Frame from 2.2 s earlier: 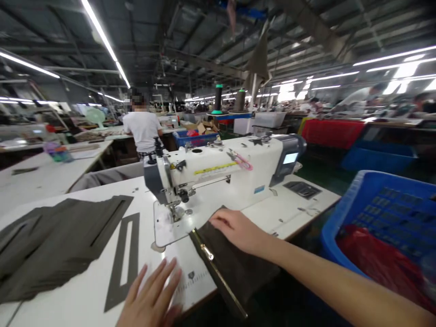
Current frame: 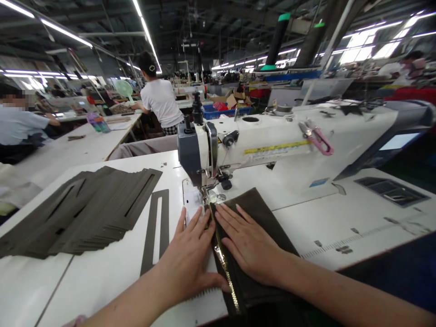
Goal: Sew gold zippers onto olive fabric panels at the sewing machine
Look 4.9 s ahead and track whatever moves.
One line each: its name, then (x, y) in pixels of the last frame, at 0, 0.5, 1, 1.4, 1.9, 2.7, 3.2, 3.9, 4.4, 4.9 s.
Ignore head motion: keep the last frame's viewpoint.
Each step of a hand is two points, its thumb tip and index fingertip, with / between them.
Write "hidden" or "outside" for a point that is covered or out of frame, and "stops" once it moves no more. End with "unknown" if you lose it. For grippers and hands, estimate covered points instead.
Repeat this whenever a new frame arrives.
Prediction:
olive fabric panel with gold zipper: (253, 250) (248, 250) (245, 242) (249, 242) (253, 250) (248, 228) (250, 228) (248, 239) (246, 220) (246, 214)
slotted olive fabric strip: (157, 230) (157, 230) (178, 269) (177, 268) (215, 262) (205, 247) (204, 244) (213, 255) (216, 240) (218, 235)
left hand: (229, 286)/(219, 228) (208, 318)/(205, 265) (163, 309)/(179, 271) (158, 263)/(177, 242) (199, 241)/(211, 229) (196, 239)/(208, 225) (195, 239)/(211, 221) (199, 241)/(209, 227) (202, 218)/(210, 209) (202, 219)/(211, 207)
right hand: (225, 239)/(213, 216) (224, 239)/(213, 216) (214, 248)/(203, 219) (223, 235)/(210, 218) (223, 246)/(209, 223) (214, 235)/(204, 213) (215, 234)/(208, 210) (223, 244)/(206, 223) (223, 220)/(209, 204) (223, 221)/(210, 205)

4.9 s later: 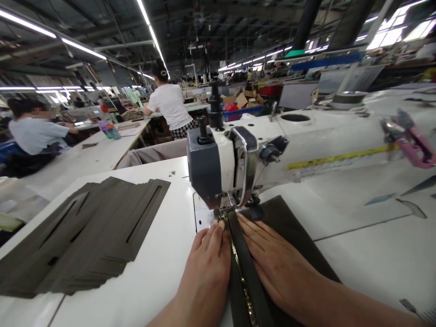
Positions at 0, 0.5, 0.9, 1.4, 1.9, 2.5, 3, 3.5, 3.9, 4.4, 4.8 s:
olive fabric panel with gold zipper: (283, 250) (284, 258) (280, 247) (286, 256) (289, 260) (288, 256) (282, 235) (271, 220) (271, 218) (270, 215) (270, 214)
slotted olive fabric strip: (241, 271) (242, 276) (242, 270) (238, 267) (239, 265) (241, 265) (238, 244) (230, 224) stops
left hand: (220, 252)/(231, 233) (221, 246)/(232, 232) (221, 238)/(230, 228) (218, 267)/(233, 255) (220, 273)/(235, 258) (226, 284)/(238, 268) (227, 256)/(236, 248) (220, 230)/(227, 226) (214, 232)/(226, 228) (213, 247)/(226, 232) (229, 262)/(231, 256)
right hand: (250, 256)/(229, 231) (249, 252)/(228, 228) (242, 242)/(224, 219) outside outside outside (266, 306)/(248, 300) (244, 259)/(238, 264) (243, 257)/(234, 258) (235, 228)/(229, 233) (238, 224)/(233, 228)

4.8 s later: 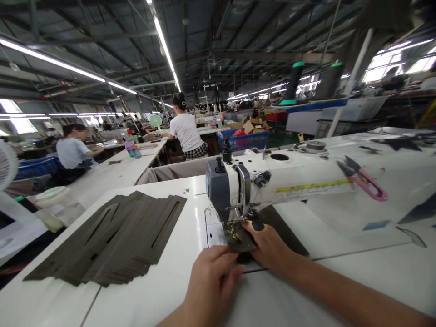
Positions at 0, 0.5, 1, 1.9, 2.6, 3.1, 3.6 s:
olive fabric panel with gold zipper: (272, 229) (274, 230) (275, 232) (274, 232) (270, 233) (266, 226) (264, 221)
slotted olive fabric strip: (236, 234) (238, 236) (239, 236) (241, 241) (242, 242) (241, 234) (238, 232)
left hand: (238, 263)/(240, 262) (248, 272)/(249, 270) (250, 277)/(247, 272) (247, 282)/(245, 280) (237, 270)/(243, 266) (234, 248)/(239, 247) (233, 240)/(236, 239)
right hand: (246, 237)/(242, 240) (245, 233)/(243, 236) (245, 235)/(246, 232) unknown

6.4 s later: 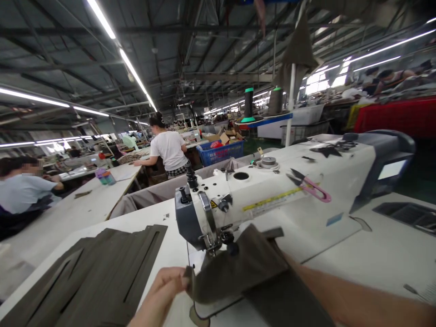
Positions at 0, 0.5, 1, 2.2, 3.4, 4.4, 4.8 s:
olive fabric panel with gold zipper: (255, 277) (259, 280) (268, 291) (263, 289) (255, 288) (256, 283) (254, 283)
slotted olive fabric strip: (235, 254) (252, 257) (246, 254) (251, 243) (247, 238) (242, 242) (239, 245)
left hand: (193, 282)/(198, 291) (266, 321)/(277, 303) (216, 280)/(220, 276) (215, 273)/(220, 268) (213, 263)/(216, 265) (212, 263)/(215, 265) (213, 266)/(216, 268)

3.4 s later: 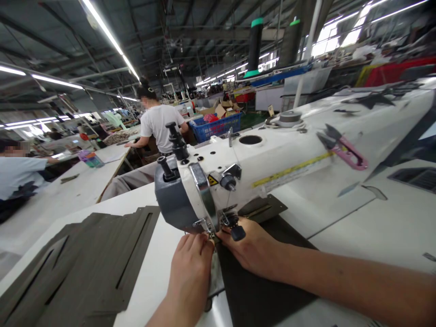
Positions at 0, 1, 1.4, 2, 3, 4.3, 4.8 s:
olive fabric panel with gold zipper: (259, 268) (261, 265) (259, 265) (260, 264) (260, 268) (255, 289) (260, 300)
slotted olive fabric strip: (249, 216) (244, 222) (241, 226) (242, 225) (245, 219) (244, 272) (243, 301)
left hand: (211, 246)/(215, 246) (209, 246)/(214, 247) (211, 249)/(215, 250) (212, 255)/(216, 255) (212, 248)/(216, 249) (217, 314)/(226, 303) (233, 316)/(243, 312)
right hand: (226, 241)/(215, 241) (236, 208)/(240, 225) (236, 208)/(241, 225) (235, 208)/(241, 226) (224, 240)/(215, 242) outside/(274, 310) outside

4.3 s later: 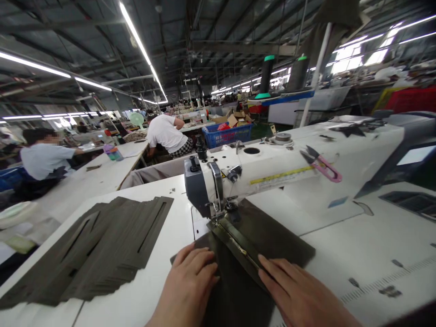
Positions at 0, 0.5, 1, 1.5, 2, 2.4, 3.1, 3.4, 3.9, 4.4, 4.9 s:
olive fabric panel with gold zipper: (245, 259) (247, 260) (251, 270) (269, 274) (271, 265) (272, 270) (266, 267) (263, 270) (265, 259) (262, 262) (266, 268)
slotted olive fabric strip: (238, 247) (235, 259) (238, 232) (236, 285) (238, 277) (237, 277) (236, 280) (235, 282) (234, 272) stops
left hand: (215, 271)/(223, 265) (227, 268)/(234, 266) (216, 230)/(217, 232) (217, 278)/(228, 267) (219, 257)/(224, 255) (216, 249)/(223, 250) (216, 246)/(224, 240) (215, 247)/(226, 241) (215, 243)/(224, 238) (217, 269)/(227, 258) (216, 265)/(227, 256)
right hand: (277, 289)/(258, 276) (252, 297)/(253, 310) outside/(189, 303) (261, 259)/(252, 243) (252, 212)/(255, 211) (252, 210)/(252, 212) (231, 246)/(221, 234) (232, 246)/(221, 234) (228, 249)/(223, 243) (245, 281)/(237, 286) outside/(236, 308)

